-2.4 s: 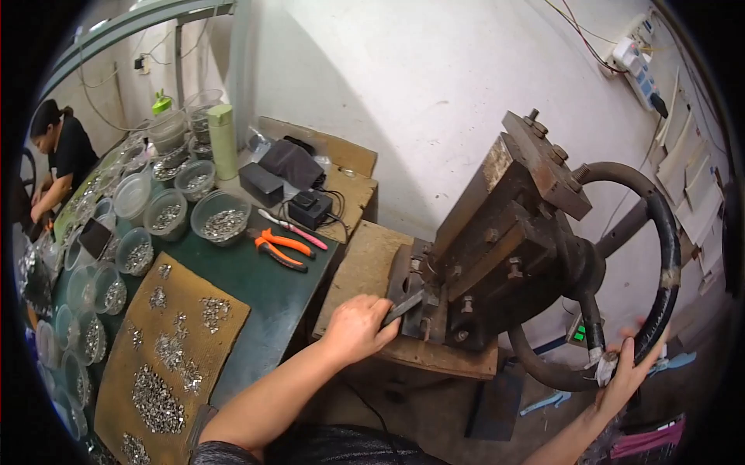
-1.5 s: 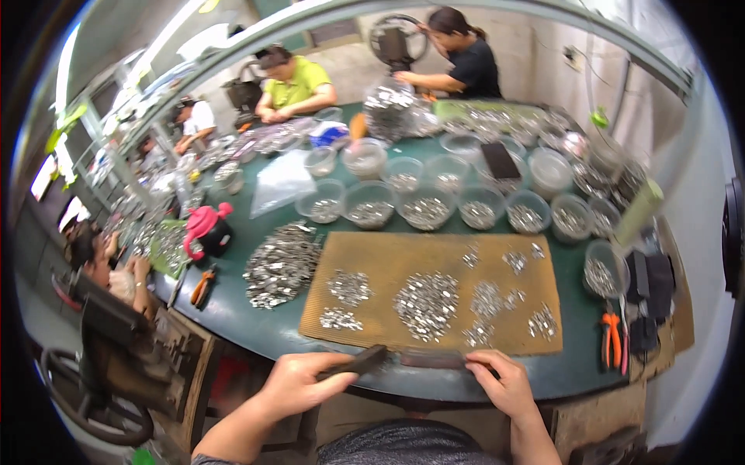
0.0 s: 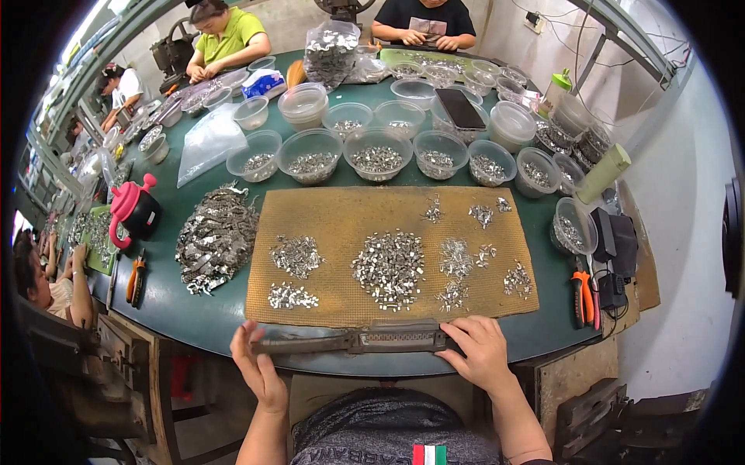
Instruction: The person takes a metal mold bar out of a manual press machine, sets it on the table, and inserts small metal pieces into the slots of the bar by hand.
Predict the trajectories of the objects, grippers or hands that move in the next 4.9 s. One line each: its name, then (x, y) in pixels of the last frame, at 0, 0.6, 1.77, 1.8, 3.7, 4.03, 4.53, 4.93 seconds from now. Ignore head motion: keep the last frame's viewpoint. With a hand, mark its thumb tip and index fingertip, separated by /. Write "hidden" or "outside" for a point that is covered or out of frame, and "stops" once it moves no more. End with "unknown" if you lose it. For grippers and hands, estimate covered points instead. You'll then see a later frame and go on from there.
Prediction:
hinged metal mold bar: (372, 341) (388, 340) (375, 342) (380, 340) stops
left hand: (260, 350)/(248, 331) (377, 348)/(376, 335) (340, 343)/(329, 313) (353, 351)/(342, 320) (359, 358)/(356, 341) (358, 357)/(356, 340) (364, 356)/(361, 337) unknown
right hand: (438, 354)/(444, 327) (437, 357)/(445, 330) (444, 354)/(449, 329) (443, 356)/(448, 330) (495, 266)/(499, 261) (501, 270)/(503, 263) (486, 290)/(488, 285) (441, 343)/(440, 337)

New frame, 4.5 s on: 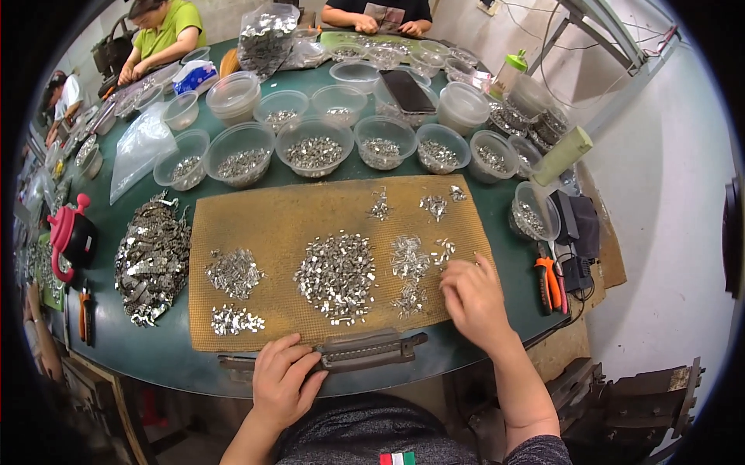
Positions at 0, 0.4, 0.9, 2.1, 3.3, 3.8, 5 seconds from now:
right hand: (447, 289)/(448, 284) (404, 352)/(403, 347) (402, 350)/(404, 343) (458, 304)/(466, 306) (435, 336)/(437, 326) (490, 297)/(494, 293) (395, 353)/(391, 347)

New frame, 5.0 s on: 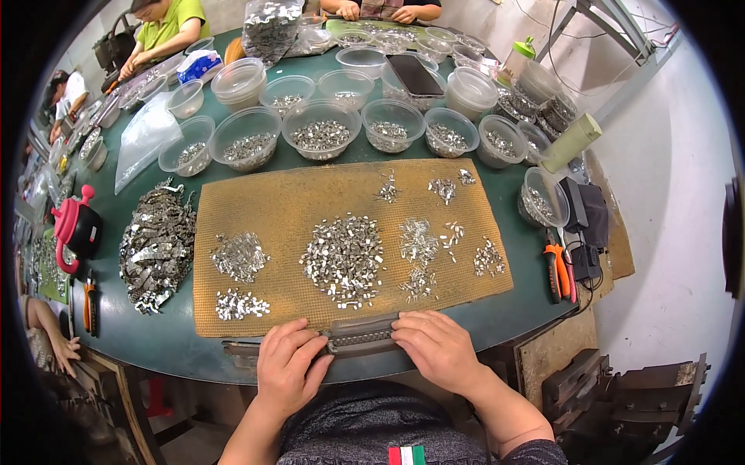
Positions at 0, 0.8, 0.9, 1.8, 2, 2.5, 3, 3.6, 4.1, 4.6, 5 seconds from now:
left hand: (330, 358)/(324, 341) (264, 317)/(260, 303) (252, 311)/(247, 299) (266, 315)/(265, 309) (263, 318)/(265, 313) (270, 315)/(268, 312) (342, 343)/(337, 337) (375, 347)/(378, 338) (287, 334)/(268, 304) (340, 354)/(318, 316) (303, 355)/(297, 337)
right hand: (403, 339)/(400, 333) (472, 276)/(480, 275) (478, 276)/(486, 275) (489, 280)/(491, 278) (488, 280)/(490, 277) (408, 339)/(410, 332) (396, 340)/(395, 331) (396, 341)/(399, 331) (401, 345)/(405, 333) (366, 323)/(364, 313) (277, 289)/(274, 281)

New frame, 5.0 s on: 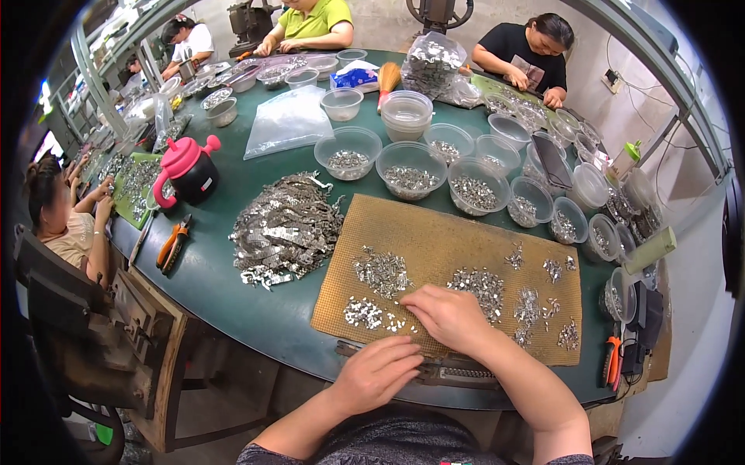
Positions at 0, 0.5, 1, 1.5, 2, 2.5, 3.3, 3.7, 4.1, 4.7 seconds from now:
left hand: (414, 371)/(419, 355) (372, 334)/(376, 327) (371, 334)/(372, 331) (378, 336)/(383, 329) (383, 337)/(384, 332) (376, 337)/(380, 333) (407, 349)/(410, 343) (461, 381)/(467, 373) (441, 373)/(452, 365) (386, 344)/(391, 336)
right hand: (410, 309)/(408, 302) (400, 306)/(404, 302) (483, 353)/(487, 347) (483, 380)/(487, 375) (481, 377)/(483, 371) (419, 334)/(423, 328) (483, 369)/(488, 364) (476, 381)/(479, 373) (472, 378)/(479, 371) (436, 352)/(436, 344)

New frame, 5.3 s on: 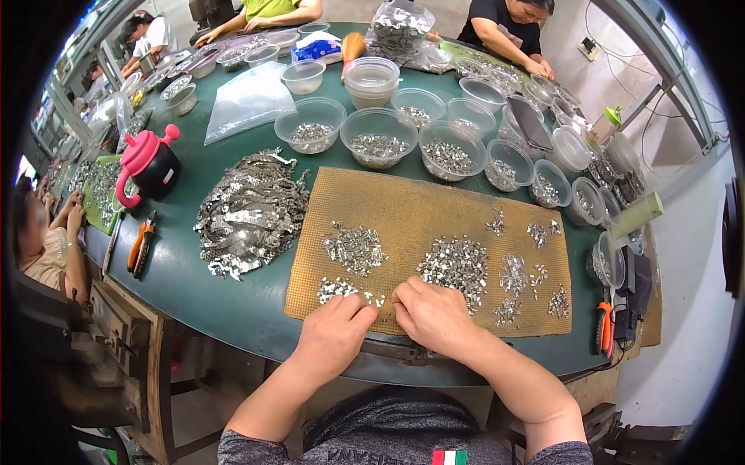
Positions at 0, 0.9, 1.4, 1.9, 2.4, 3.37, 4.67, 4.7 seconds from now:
left hand: (367, 319)/(371, 313) (405, 339)/(403, 334) (440, 359)/(446, 351) (375, 330)/(380, 320) (374, 329)/(379, 322) (375, 326)/(377, 319) (391, 327)/(388, 323) (394, 329)/(391, 325)
right hand: (397, 305)/(400, 301) (458, 357)/(459, 350) (458, 353)/(462, 346) (452, 352)/(460, 346) (404, 326)/(395, 317) (396, 318)/(399, 311) (449, 357)/(452, 349) (448, 357)/(452, 349)

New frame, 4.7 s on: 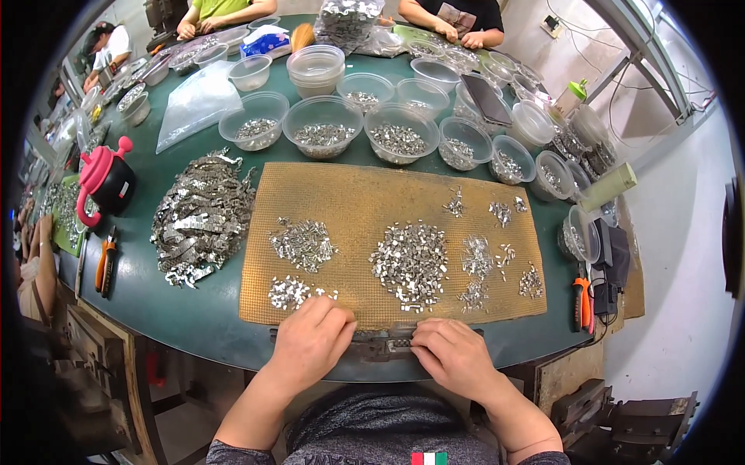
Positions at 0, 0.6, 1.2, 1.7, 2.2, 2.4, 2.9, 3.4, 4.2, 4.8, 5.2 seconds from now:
left hand: (353, 326)/(348, 321) (399, 353)/(401, 344) (397, 363)/(406, 346) (400, 361)/(406, 350) (394, 360)/(403, 343) (394, 361)/(405, 343) (367, 338)/(374, 330) (295, 305)/(293, 299) (323, 306)/(325, 299) (330, 292)/(331, 287) (378, 340)/(380, 333)
right hand: (414, 349)/(417, 341) (421, 350)/(419, 340) (438, 341)/(439, 333) (434, 340)/(436, 333) stops

